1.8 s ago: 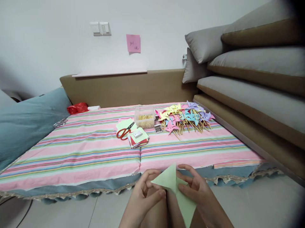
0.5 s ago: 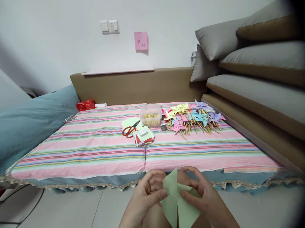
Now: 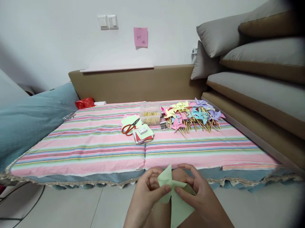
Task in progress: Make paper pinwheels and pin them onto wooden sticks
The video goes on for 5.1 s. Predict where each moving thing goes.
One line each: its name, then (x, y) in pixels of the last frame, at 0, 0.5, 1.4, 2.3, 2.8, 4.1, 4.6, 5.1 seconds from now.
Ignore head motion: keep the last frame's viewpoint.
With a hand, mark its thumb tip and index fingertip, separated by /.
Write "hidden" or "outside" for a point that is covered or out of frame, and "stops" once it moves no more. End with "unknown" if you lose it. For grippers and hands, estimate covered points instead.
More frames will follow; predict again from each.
light green pinwheel paper: (173, 191) (174, 189) (171, 187) (175, 189) (178, 196) stops
left hand: (171, 184)/(163, 177) (157, 174)/(161, 183) (166, 179)/(159, 177) (173, 183)/(165, 184) (178, 192)/(165, 177) (179, 189)/(166, 175) (180, 190)/(167, 175) (178, 188)/(163, 174)
right hand: (175, 185)/(177, 167) (178, 179)/(182, 164) (174, 179)/(180, 164) (177, 184)/(182, 165) (178, 188)/(183, 167) (180, 184)/(183, 165) (179, 185)/(183, 165) (180, 183)/(185, 163)

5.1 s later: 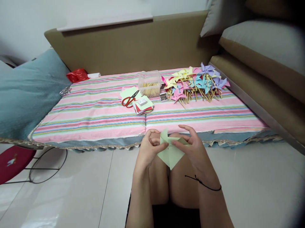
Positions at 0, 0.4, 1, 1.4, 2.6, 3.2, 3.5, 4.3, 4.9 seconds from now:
light green pinwheel paper: (170, 147) (172, 139) (172, 140) (171, 135) (170, 139) (168, 136) stops
left hand: (171, 143)/(159, 134) (171, 136)/(158, 132) (171, 138)/(158, 129) (168, 134)/(156, 130) (166, 138)/(153, 131) (166, 137)/(150, 130) (166, 137)/(150, 129) (164, 133)/(150, 128) (166, 136)/(151, 128)
right hand: (173, 139)/(179, 126) (173, 135)/(185, 123) (173, 137)/(184, 124) (171, 136)/(183, 123) (175, 137)/(181, 124) (169, 137)/(177, 123) (169, 137)/(177, 123) (169, 135)/(181, 125) (168, 137)/(179, 125)

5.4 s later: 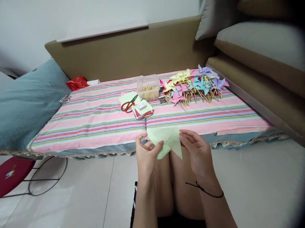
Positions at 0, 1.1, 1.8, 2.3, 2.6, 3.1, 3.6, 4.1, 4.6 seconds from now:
light green pinwheel paper: (166, 141) (166, 142) (166, 143) (167, 143) (167, 143) (171, 155) (176, 142) (171, 140) (167, 142)
left hand: (164, 140)/(147, 136) (168, 141)/(150, 135) (169, 142)/(152, 135) (169, 143)/(155, 134) (169, 144)/(152, 134) (170, 157)/(163, 135) (168, 145)/(154, 130) (168, 141)/(152, 134) (165, 143)/(151, 136)
right hand: (181, 136)/(181, 131) (174, 144)/(170, 145) (173, 145)/(171, 144) (173, 144)/(190, 125) (176, 142)/(194, 123) (172, 156)/(177, 130) (178, 142)/(185, 130) (181, 137)/(186, 127) (181, 150)/(176, 150)

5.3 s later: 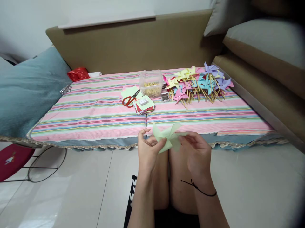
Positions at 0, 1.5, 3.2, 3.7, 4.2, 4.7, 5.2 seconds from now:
light green pinwheel paper: (168, 137) (170, 138) (151, 144) (147, 128) (143, 91) stops
left hand: (167, 138)/(150, 131) (171, 140)/(153, 130) (154, 146)/(130, 131) (147, 126)/(132, 122) (144, 89)/(132, 87) (141, 90)/(130, 91) (141, 90)/(131, 91)
right hand: (180, 136)/(183, 133) (175, 139)/(192, 128) unknown

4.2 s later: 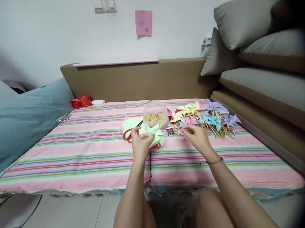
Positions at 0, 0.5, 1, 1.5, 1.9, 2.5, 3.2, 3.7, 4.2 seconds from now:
small clear box of metal pins: (171, 132) (169, 131) (168, 131) (169, 131) (169, 130) (171, 132) (171, 139) (171, 138) (172, 137)
right hand: (177, 131)/(176, 130) (168, 135)/(169, 132) (168, 136)/(170, 133) (169, 135)/(170, 131) (168, 134)/(170, 131) (174, 129)/(175, 128) (171, 139)/(175, 139) (174, 137)/(175, 140) (177, 137)/(175, 137)

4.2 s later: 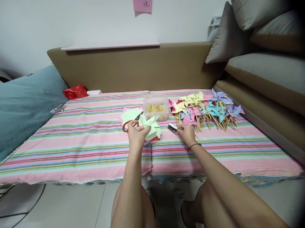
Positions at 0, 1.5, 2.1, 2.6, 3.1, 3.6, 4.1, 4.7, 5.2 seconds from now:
right hand: (178, 129)/(176, 129) (180, 129)/(179, 129) (180, 129)/(179, 129) (180, 128)/(179, 128) (180, 128)/(179, 129) (181, 128)/(179, 129) (182, 125)/(180, 124) (175, 132)/(173, 134) (175, 133)/(173, 135)

